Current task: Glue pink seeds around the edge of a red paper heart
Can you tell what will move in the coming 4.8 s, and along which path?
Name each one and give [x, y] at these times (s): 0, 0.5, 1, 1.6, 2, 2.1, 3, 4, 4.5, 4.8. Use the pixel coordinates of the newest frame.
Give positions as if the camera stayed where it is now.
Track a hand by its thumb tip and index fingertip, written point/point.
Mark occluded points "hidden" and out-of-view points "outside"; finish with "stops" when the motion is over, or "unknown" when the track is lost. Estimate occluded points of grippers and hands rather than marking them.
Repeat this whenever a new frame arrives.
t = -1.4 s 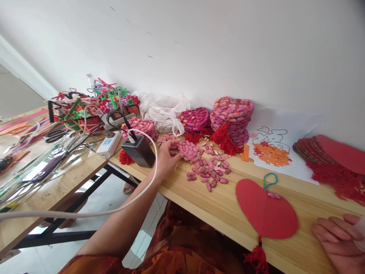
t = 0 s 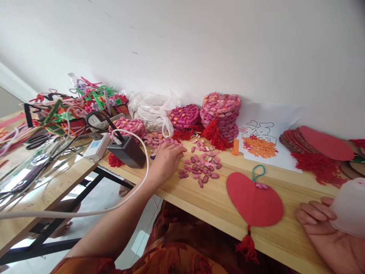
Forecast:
translucent glue bottle: hidden [357, 208] [355, 208] [353, 207] [355, 207] [356, 207] [356, 207] outside outside outside
pale pink seed shell: hidden hidden [204, 151] [201, 141] [203, 147] [204, 146] [193, 139] [224, 171] [297, 189] [297, 189]
left hand: [182, 153]/[187, 152] [206, 163]/[199, 158] [208, 153]/[203, 150] [205, 149]/[203, 142] [207, 150]/[205, 145] [206, 150]/[205, 146] [192, 138]/[195, 143] [224, 175]/[227, 169] [314, 176]/[340, 178] [222, 159]/[226, 156]

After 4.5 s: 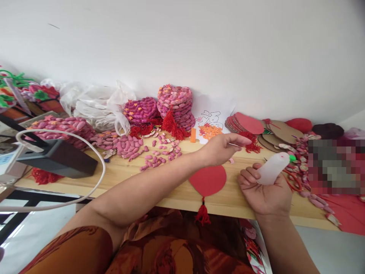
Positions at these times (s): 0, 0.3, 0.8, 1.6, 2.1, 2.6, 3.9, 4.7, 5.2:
translucent glue bottle: [273, 168] [276, 165] [279, 160] [273, 165] [253, 145] [235, 140] [225, 149] stops
pink seed shell: hidden hidden hidden hidden hidden [191, 137] [193, 146] stops
left hand: [240, 148]/[252, 145] [177, 147]/[181, 143] [174, 164]/[174, 164] [177, 164]/[177, 165] [175, 162]/[177, 165] [192, 134]/[188, 138] [194, 145]/[191, 146] stops

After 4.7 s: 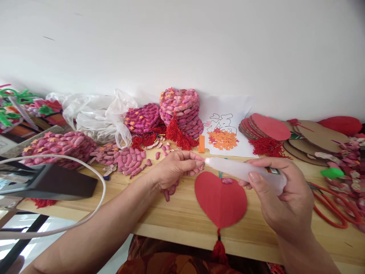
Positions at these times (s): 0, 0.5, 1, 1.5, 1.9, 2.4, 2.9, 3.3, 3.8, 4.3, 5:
translucent glue bottle: [246, 171] [247, 171] [248, 170] [256, 159] [250, 162] [247, 163] stops
pink seed shell: [202, 164] [203, 163] [205, 165] [215, 178] hidden hidden hidden hidden hidden [215, 179] [217, 179]
left hand: [205, 164]/[201, 163] [205, 164]/[201, 163] [205, 167]/[201, 165] [214, 179]/[213, 181] [214, 179]/[212, 180] [215, 179]/[213, 181] [216, 179]/[211, 181] [216, 180]/[212, 181] [216, 180]/[215, 180] [214, 181]/[217, 180] [216, 179]/[212, 182]
right hand: [249, 173]/[254, 165] [250, 173]/[254, 165] [259, 167]/[258, 162] [267, 155]/[259, 158] [261, 157]/[256, 163] [257, 158]/[253, 163] stops

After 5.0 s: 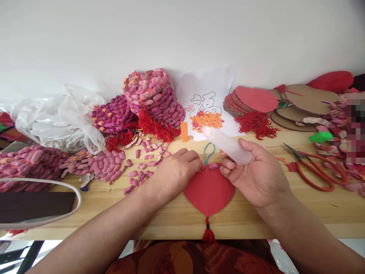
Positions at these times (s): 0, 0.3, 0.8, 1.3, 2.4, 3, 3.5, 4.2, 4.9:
left hand: [201, 167]/[198, 170] [201, 167]/[198, 171] [195, 163]/[204, 160] [202, 166]/[205, 169] [201, 164]/[202, 171] [202, 166]/[202, 171] [202, 171]/[200, 171] [197, 167]/[205, 165] [153, 140]/[157, 145]
right hand: [237, 139]/[237, 144] [237, 140]/[236, 144] [237, 139]/[235, 144] [237, 139]/[235, 144] [236, 140]/[233, 144] [234, 140]/[231, 144] [235, 142]/[228, 142] [234, 141]/[229, 143] [235, 141]/[230, 144]

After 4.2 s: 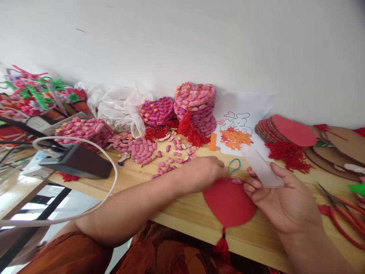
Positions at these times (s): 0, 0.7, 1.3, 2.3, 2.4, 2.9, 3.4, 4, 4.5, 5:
translucent glue bottle: [262, 167] [265, 168] [270, 166] [268, 167] [269, 167] [269, 167] [269, 166] [270, 162] [282, 138] [265, 148]
pink seed shell: hidden hidden hidden hidden hidden hidden hidden hidden [205, 157] [215, 141]
left hand: [222, 177]/[229, 178] [188, 141]/[189, 146] [184, 159]/[188, 157] [201, 157]/[211, 158] [201, 158]/[209, 161] [199, 152]/[204, 157] [201, 155]/[205, 159] [201, 157]/[204, 160] [200, 157]/[205, 158] [215, 145]/[212, 140]
right hand: [267, 164]/[261, 164] [268, 164]/[262, 166] [274, 164]/[265, 163] [273, 164]/[267, 164] [274, 164]/[269, 164] [277, 164]/[273, 165] [276, 164]/[270, 164] [280, 162]/[274, 162] [295, 134]/[298, 141] [290, 142]/[285, 144]

